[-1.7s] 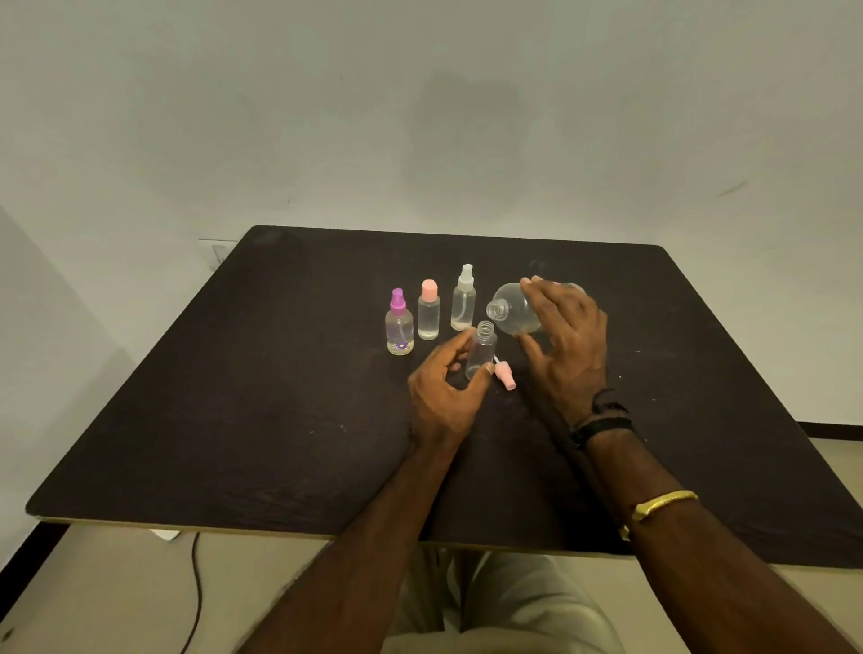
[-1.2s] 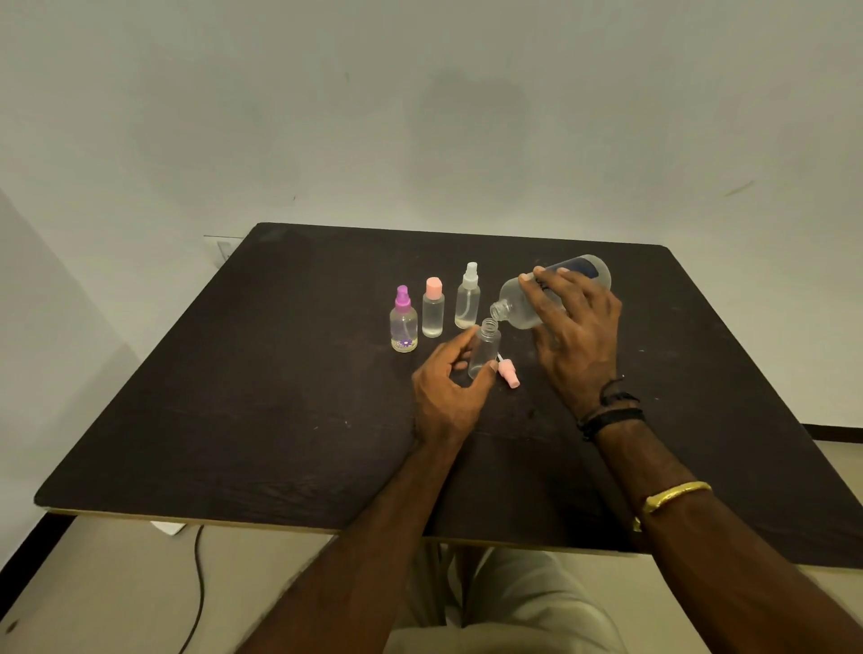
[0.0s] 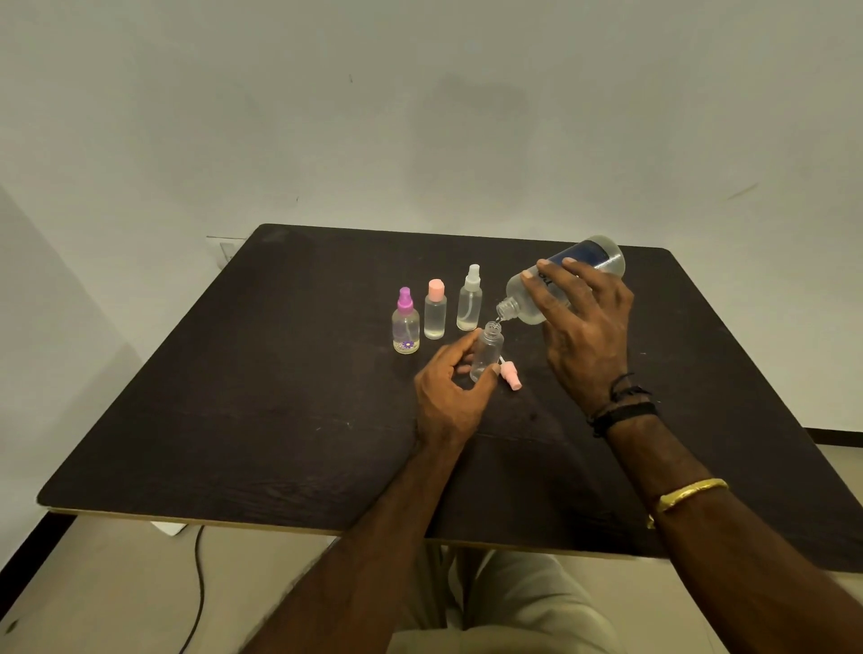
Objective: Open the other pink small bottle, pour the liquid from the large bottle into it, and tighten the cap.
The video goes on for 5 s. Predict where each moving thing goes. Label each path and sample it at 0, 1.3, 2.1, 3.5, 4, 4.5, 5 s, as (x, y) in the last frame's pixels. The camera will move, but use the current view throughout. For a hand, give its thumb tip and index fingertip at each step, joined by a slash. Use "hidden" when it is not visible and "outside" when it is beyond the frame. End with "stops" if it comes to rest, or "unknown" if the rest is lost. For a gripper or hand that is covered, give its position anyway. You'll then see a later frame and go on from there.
large clear bottle with blue label: (565, 279) (568, 275) (569, 271) (565, 264) (562, 258) (560, 254) (557, 250)
right hand: (554, 305)/(539, 266) (561, 301)/(540, 264) (562, 296)/(537, 263) (559, 292)/(528, 264) (547, 286)/(523, 265) (549, 284)/(518, 267) (540, 284)/(513, 265)

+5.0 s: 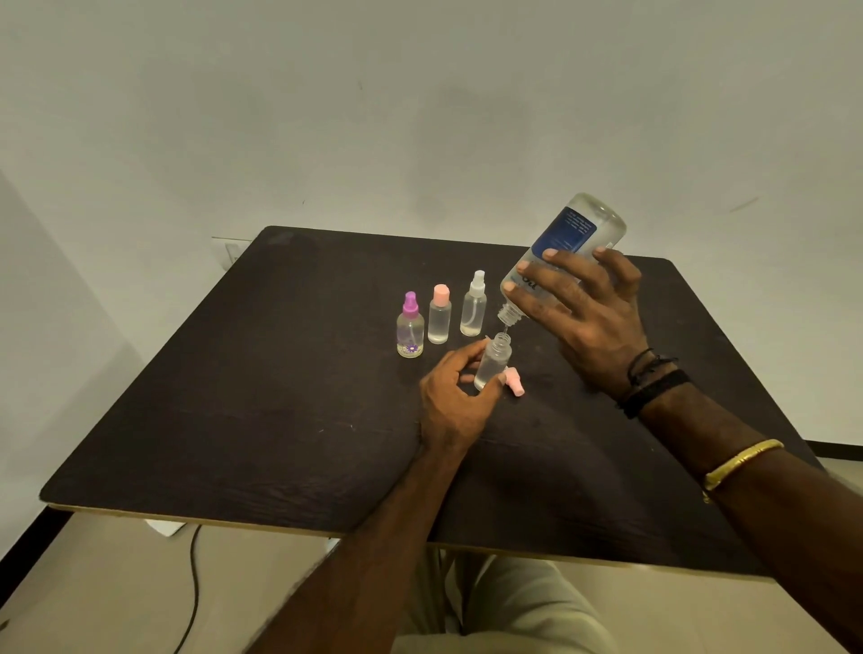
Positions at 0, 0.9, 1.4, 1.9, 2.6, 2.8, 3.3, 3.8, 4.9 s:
large clear bottle with blue label: (564, 258) (561, 264) (560, 264) (554, 296) (540, 310) stops
pink spray cap: (514, 382) (514, 382) (514, 382) (514, 382) (514, 382) (514, 382) (514, 382) (513, 378) (536, 328)
right hand: (546, 291)/(519, 271) (544, 298)/(519, 282) (541, 301)/(517, 284) (545, 318)/(530, 284) (527, 310)/(566, 270) (523, 320)/(559, 281) (523, 323)/(576, 284) (502, 371)/(514, 357) (537, 330)/(535, 313)

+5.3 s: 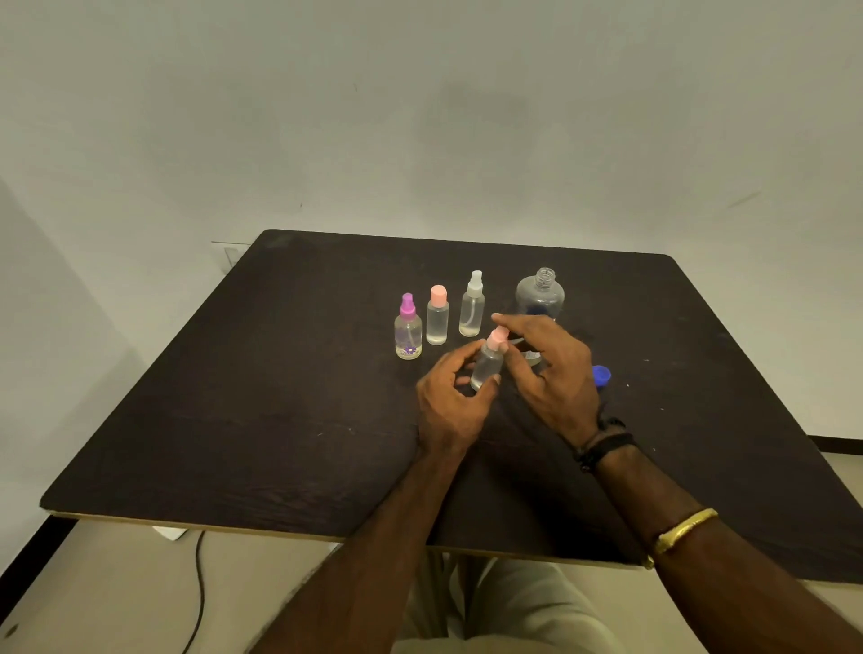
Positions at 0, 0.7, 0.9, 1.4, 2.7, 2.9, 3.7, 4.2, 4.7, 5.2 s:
small clear bottle for pink spray cap: (487, 367) (485, 366) (486, 367) (487, 369) (481, 363) (480, 363) (476, 364) (421, 350) (379, 344) (378, 348)
pink spray cap: (498, 338) (496, 335) (500, 335) (503, 335) (491, 330) (491, 330) (486, 330) (426, 317) (379, 315) (378, 318)
left hand: (494, 373)/(479, 342) (491, 376)/(475, 343) (492, 377)/(476, 342) (496, 378)/(477, 343) (491, 370)/(474, 340) (488, 369)/(473, 339) (487, 366)/(469, 336) (433, 350)/(413, 328) (394, 344)/(370, 327) (392, 349)/(373, 330)
right hand: (506, 341)/(503, 315) (498, 337)/(493, 314) (489, 340)/(500, 319) (484, 339)/(503, 328) (488, 339)/(489, 327) (485, 339)/(490, 329) (480, 338)/(489, 327) (421, 327)/(436, 311) (396, 344)/(397, 323) (403, 353)/(401, 326)

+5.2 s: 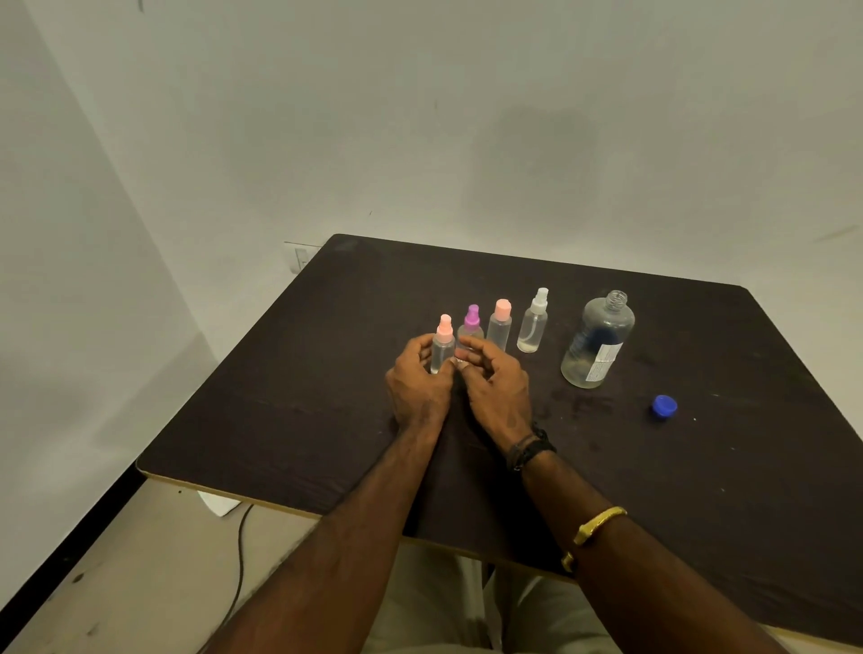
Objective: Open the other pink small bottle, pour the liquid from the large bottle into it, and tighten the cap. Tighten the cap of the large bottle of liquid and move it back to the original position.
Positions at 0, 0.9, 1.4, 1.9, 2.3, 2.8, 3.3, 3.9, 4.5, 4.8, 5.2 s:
blue screw cap: (663, 406) (663, 406) (663, 406) (663, 406) (663, 406) (655, 387) (655, 297) (632, 283) (624, 291) stops
left hand: (454, 357)/(437, 337) (483, 334)/(455, 307) (559, 347)/(529, 313) (638, 371)/(574, 320) (638, 386)/(558, 337) (633, 382)/(559, 334) (626, 328)/(581, 281) (611, 327)/(594, 296) (612, 336)/(586, 286) stops
right hand: (465, 362)/(465, 336) (500, 337)/(506, 319) (573, 345)/(581, 327) (654, 372)/(656, 354) (649, 395)/(681, 377) (648, 385)/(668, 360) (646, 311)/(659, 292) (627, 299)/(637, 274) (614, 295)/(624, 288) (619, 302)/(622, 287) (608, 296)/(659, 277)

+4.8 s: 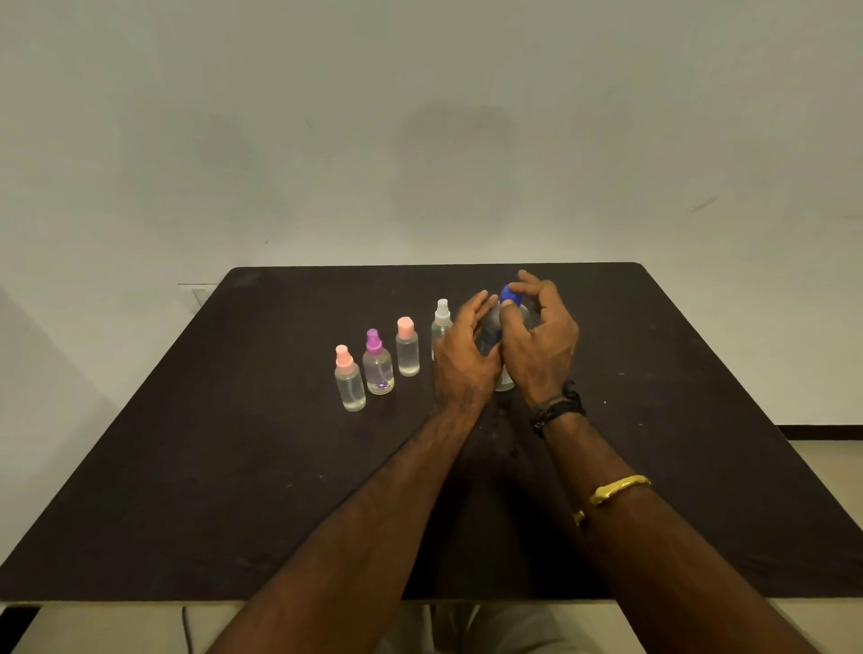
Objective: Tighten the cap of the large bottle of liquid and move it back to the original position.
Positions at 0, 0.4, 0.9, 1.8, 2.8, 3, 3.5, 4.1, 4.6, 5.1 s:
large clear bottle with blue label: (500, 341) (502, 341) (503, 342) (530, 345) stops
small clear bottle for pink spray cap: (349, 386) (349, 386) (349, 386) (349, 386) (349, 386) (349, 386) (349, 386) (357, 375) (353, 368) (349, 366)
blue screw cap: (510, 295) (510, 294) (512, 295) (541, 297) stops
small spray bottle with white cap: (441, 330) (441, 330) (441, 330) (441, 330) (441, 330) (441, 330) (441, 330) (440, 336) (423, 349) (419, 354)
left hand: (507, 339)/(480, 293) (509, 342)/(480, 295) (501, 362)/(475, 319) (500, 367)/(491, 324) (412, 358)/(403, 321) (398, 369)/(385, 328) (399, 368)/(318, 330) (384, 375)/(361, 346) (382, 373)/(364, 347) (380, 370)/(367, 343)
right hand: (510, 305)/(511, 290) (498, 301)/(542, 275) (497, 341)/(527, 312) (518, 353)/(554, 323) (431, 337)/(472, 281) (411, 351)/(449, 295) (396, 362)/(449, 308) (430, 357)/(462, 314) (411, 363)/(412, 334) (397, 367)/(399, 341)

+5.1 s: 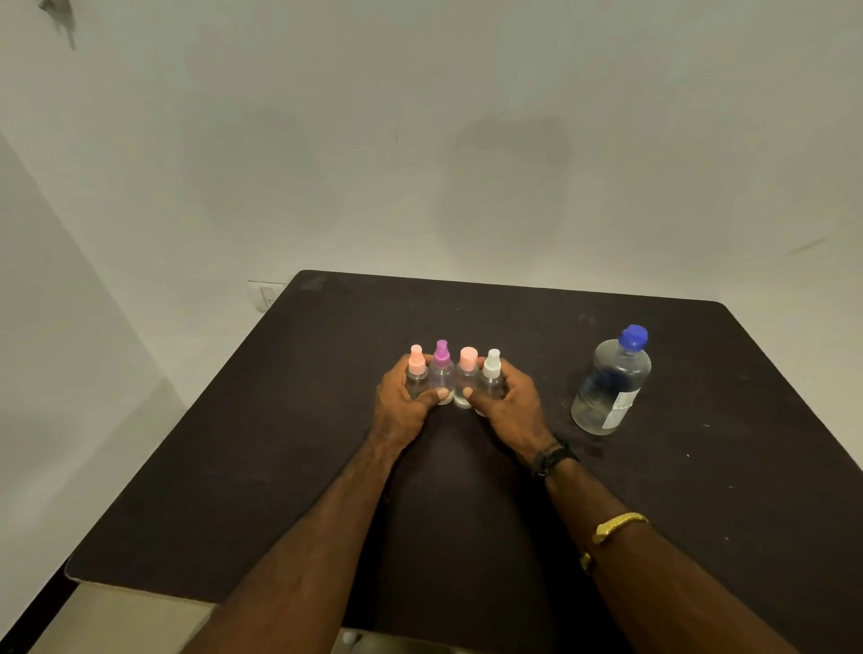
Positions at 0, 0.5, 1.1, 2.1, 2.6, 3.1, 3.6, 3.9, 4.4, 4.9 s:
small clear bottle for pink spray cap: (417, 384) (409, 336) (406, 283) (410, 274) stops
pink spray cap: (417, 359) (409, 312) (406, 264) (411, 256) (410, 251) stops
small spray bottle with purple cap: (441, 375) (432, 327) (424, 276) (427, 267) stops
small bottle with wide pink cap: (467, 378) (455, 329) (442, 277) (445, 269) stops
small spray bottle with white cap: (491, 380) (478, 333) (460, 280) (461, 272) stops
left hand: (448, 392)/(436, 363) (437, 342)/(427, 318) (429, 290)/(418, 276) (432, 283)/(408, 270) (431, 283)/(404, 274) (427, 281)/(407, 278) (435, 287)/(400, 281) (432, 293)/(407, 279) (434, 322)/(405, 283) (457, 349)/(425, 298)
right hand: (465, 391)/(471, 364) (450, 340)/(461, 320) (439, 285)/(448, 270) (443, 281)/(466, 268) (449, 280)/(473, 278) (450, 279)/(471, 280) (440, 283)/(476, 278) (439, 289)/(463, 282) (445, 317)/(482, 276) (472, 338)/(514, 286)

